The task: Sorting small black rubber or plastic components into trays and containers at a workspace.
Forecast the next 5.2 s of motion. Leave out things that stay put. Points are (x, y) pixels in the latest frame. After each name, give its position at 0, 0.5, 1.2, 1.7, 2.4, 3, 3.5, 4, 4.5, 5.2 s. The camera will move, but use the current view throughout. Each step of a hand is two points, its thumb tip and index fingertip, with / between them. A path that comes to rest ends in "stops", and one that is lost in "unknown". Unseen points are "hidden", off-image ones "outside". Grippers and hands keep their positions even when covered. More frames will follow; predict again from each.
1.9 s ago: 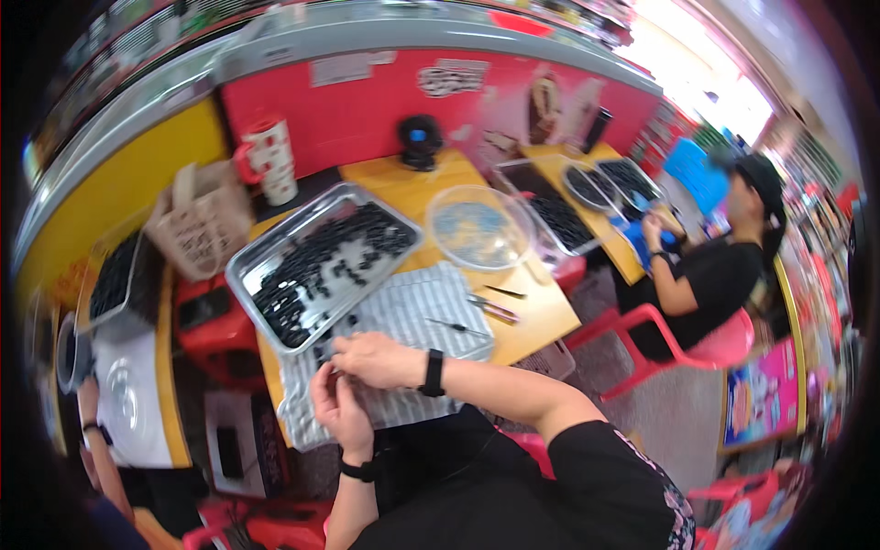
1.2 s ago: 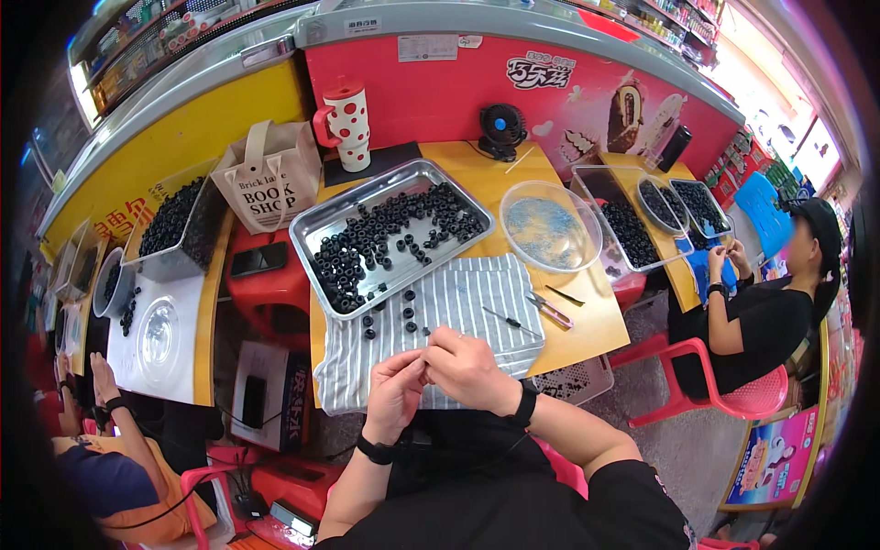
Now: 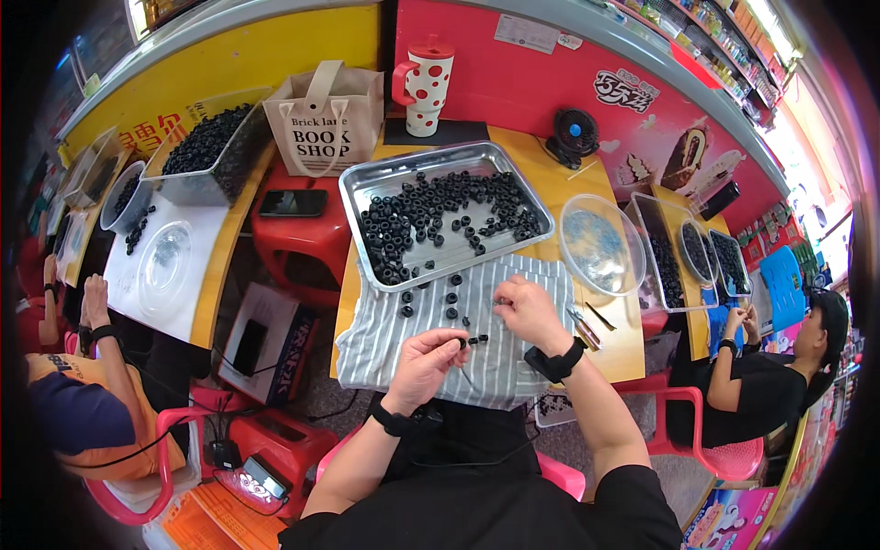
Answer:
black plastic ring: (462, 344) (463, 343) (472, 369) (457, 342) (467, 351) (467, 351) (470, 355) (473, 356) (474, 355) hidden
small black plastic insert: (466, 322) (466, 322) (466, 322) (466, 320) (471, 349) (470, 351) (471, 355) (475, 356) (475, 355) hidden
left hand: (453, 344)/(464, 333) (455, 351)/(463, 336) (464, 374)/(477, 362) (446, 345)/(455, 334) (457, 354)/(467, 340) (458, 356)/(467, 342) (458, 358)/(468, 346) (468, 359)/(479, 347) (466, 363)/(479, 347) (447, 344)/(464, 340)
right hand: (500, 308)/(500, 303) (484, 344)/(488, 344) (477, 371)/(488, 369) (464, 326)/(472, 319) (476, 361)/(474, 349) (473, 364)/(475, 354) (469, 366)/(480, 360) (470, 370)/(488, 363) stops

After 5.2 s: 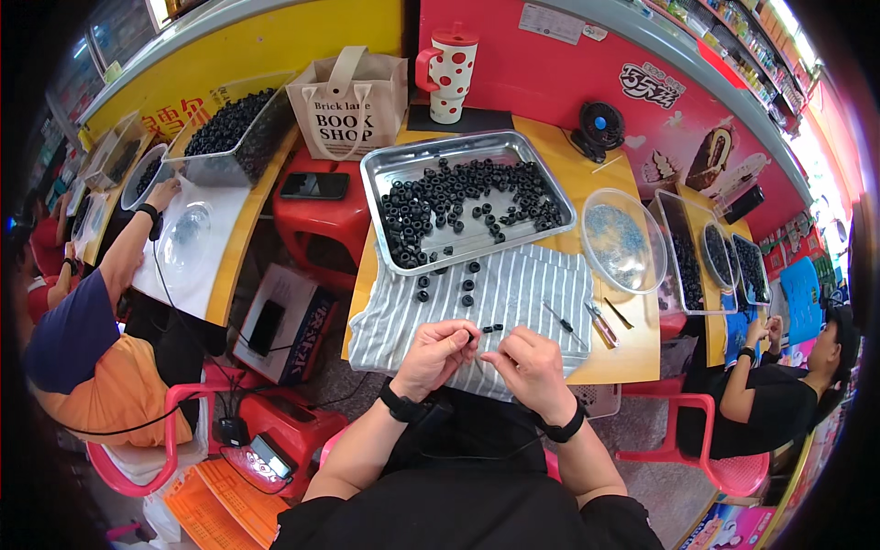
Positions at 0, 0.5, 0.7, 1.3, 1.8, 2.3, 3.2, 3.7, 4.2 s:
black plastic ring: (466, 300) (466, 300) (466, 300) (466, 300) (466, 300) (469, 310) (474, 328) (471, 333) (468, 326)
thin metal pick: hidden hidden hidden (476, 362) (466, 340) (470, 348) (478, 362) stops
left hand: (463, 332)/(480, 329) (496, 374)/(511, 338) (503, 371)/(516, 338) (464, 330)/(468, 316) (449, 325)/(450, 301) (459, 335)/(466, 323) (465, 331)/(477, 317) stops
right hand: (486, 357)/(507, 357) (492, 365)/(494, 349) (508, 362)/(510, 348) (603, 317)/(606, 316) (478, 312)/(481, 305) (465, 347)/(468, 337) (497, 330)/(493, 326) stops

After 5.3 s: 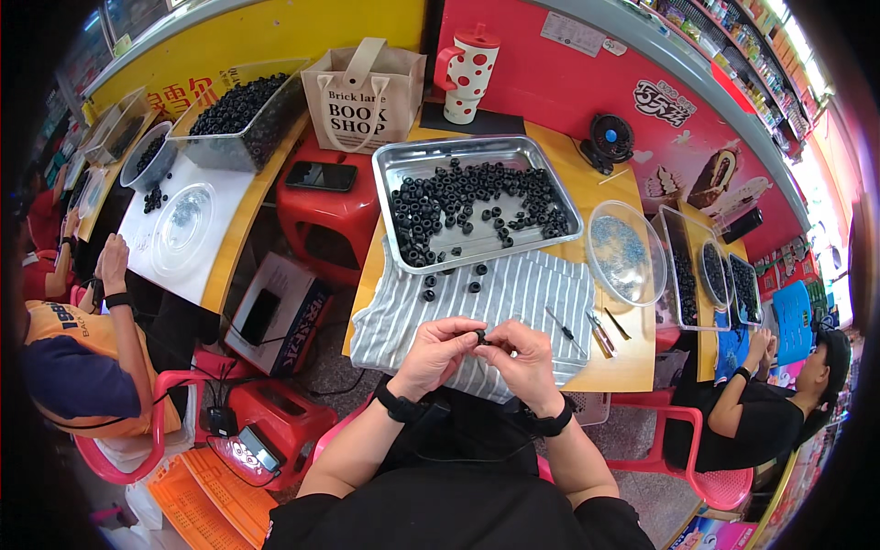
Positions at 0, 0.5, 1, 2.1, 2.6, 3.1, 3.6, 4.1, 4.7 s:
small black plastic insert: (483, 337) (483, 337) (482, 336) (499, 310) stops
left hand: (470, 340)/(481, 327) (469, 339)/(481, 327) (474, 338)/(485, 328) (476, 355)/(488, 343) (477, 357)/(490, 333) (475, 355)/(489, 333) (478, 346)/(488, 333) stops
right hand: (479, 348)/(487, 343) (485, 349)/(489, 343) (480, 347)/(489, 344) (487, 357)/(498, 348) (486, 357)/(493, 356) (486, 360)/(491, 356) (492, 355)/(496, 350) stops

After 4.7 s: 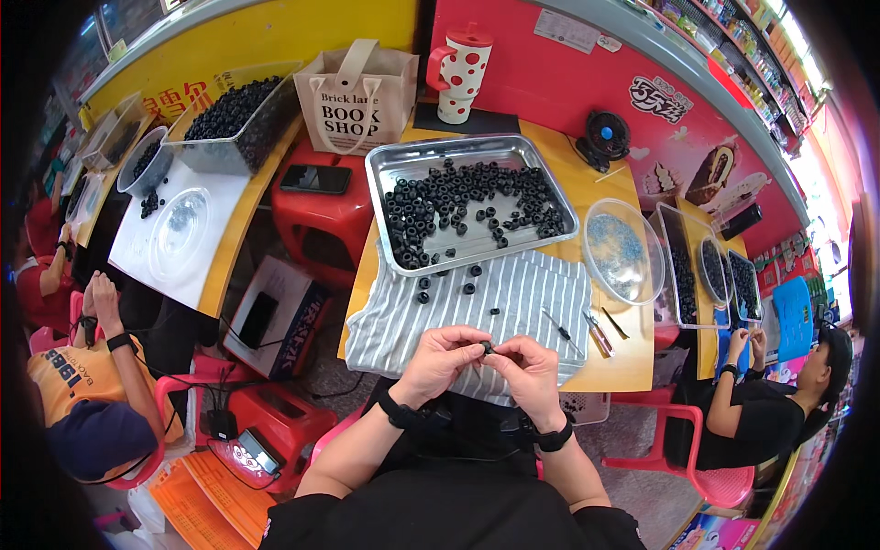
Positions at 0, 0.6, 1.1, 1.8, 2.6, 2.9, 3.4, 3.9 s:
left hand: (477, 348)/(486, 337) (478, 351)/(488, 341) (477, 349)/(488, 342) (474, 348)/(492, 338) (469, 332)/(492, 339) (468, 337)/(490, 338) stops

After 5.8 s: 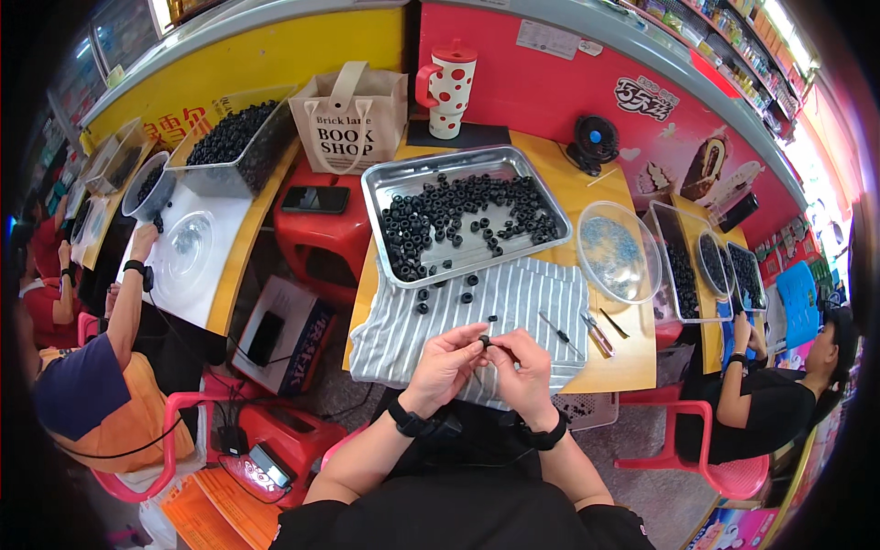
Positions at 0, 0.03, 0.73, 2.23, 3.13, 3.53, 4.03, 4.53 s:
black plastic ring: (484, 341) (484, 341) (485, 347) (485, 350) (487, 357) (492, 362) hidden hidden
left hand: (475, 343)/(486, 328) (475, 343)/(486, 328) (477, 349)/(486, 336) (477, 350)/(486, 339) (482, 359)/(491, 349) (479, 368)/(493, 358) (476, 371)/(496, 331) (481, 366)/(496, 342)
right hand: (493, 348)/(492, 343) (494, 348)/(493, 343) (494, 353)/(494, 352) (491, 361)/(495, 356) (489, 366)/(501, 363) (493, 367)/(504, 361) (492, 366)/(490, 355) (484, 377)/(481, 367)

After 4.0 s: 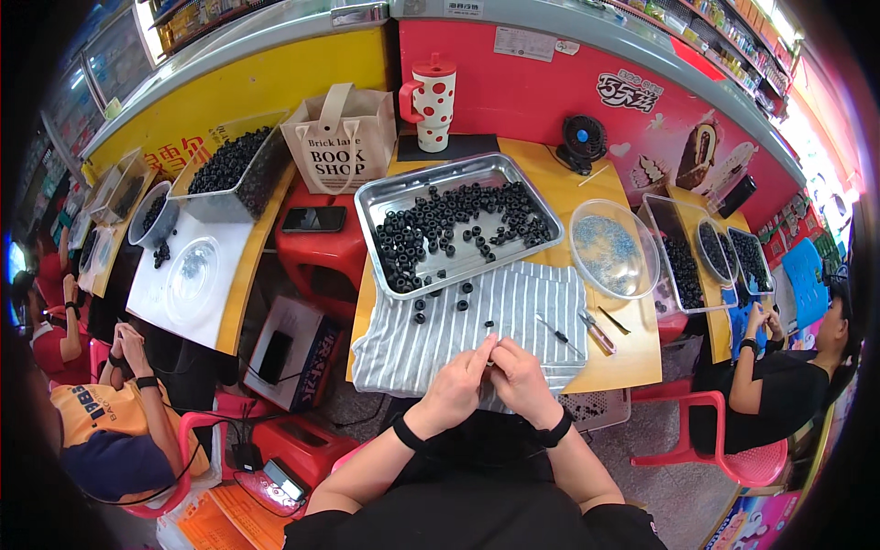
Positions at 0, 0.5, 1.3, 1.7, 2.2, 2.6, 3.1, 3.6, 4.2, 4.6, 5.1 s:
left hand: (477, 376)/(492, 336) (479, 371)/(492, 346) (517, 388)/(520, 371) (504, 375)/(509, 366) (502, 375)/(510, 364) (456, 337)/(471, 339) (441, 322)/(454, 322) (454, 323)/(457, 325) (464, 330)/(464, 328) (441, 333)/(453, 339) (445, 345)/(455, 346)
right hand: (492, 370)/(488, 360) (485, 381)/(481, 372) (475, 391)/(469, 376) (472, 391)/(469, 374) (463, 384)/(460, 372) (574, 358)/(570, 353) (477, 423)/(474, 373) (435, 430)/(448, 378) (443, 423)/(449, 382) (497, 354)/(497, 337) (470, 323)/(464, 317)

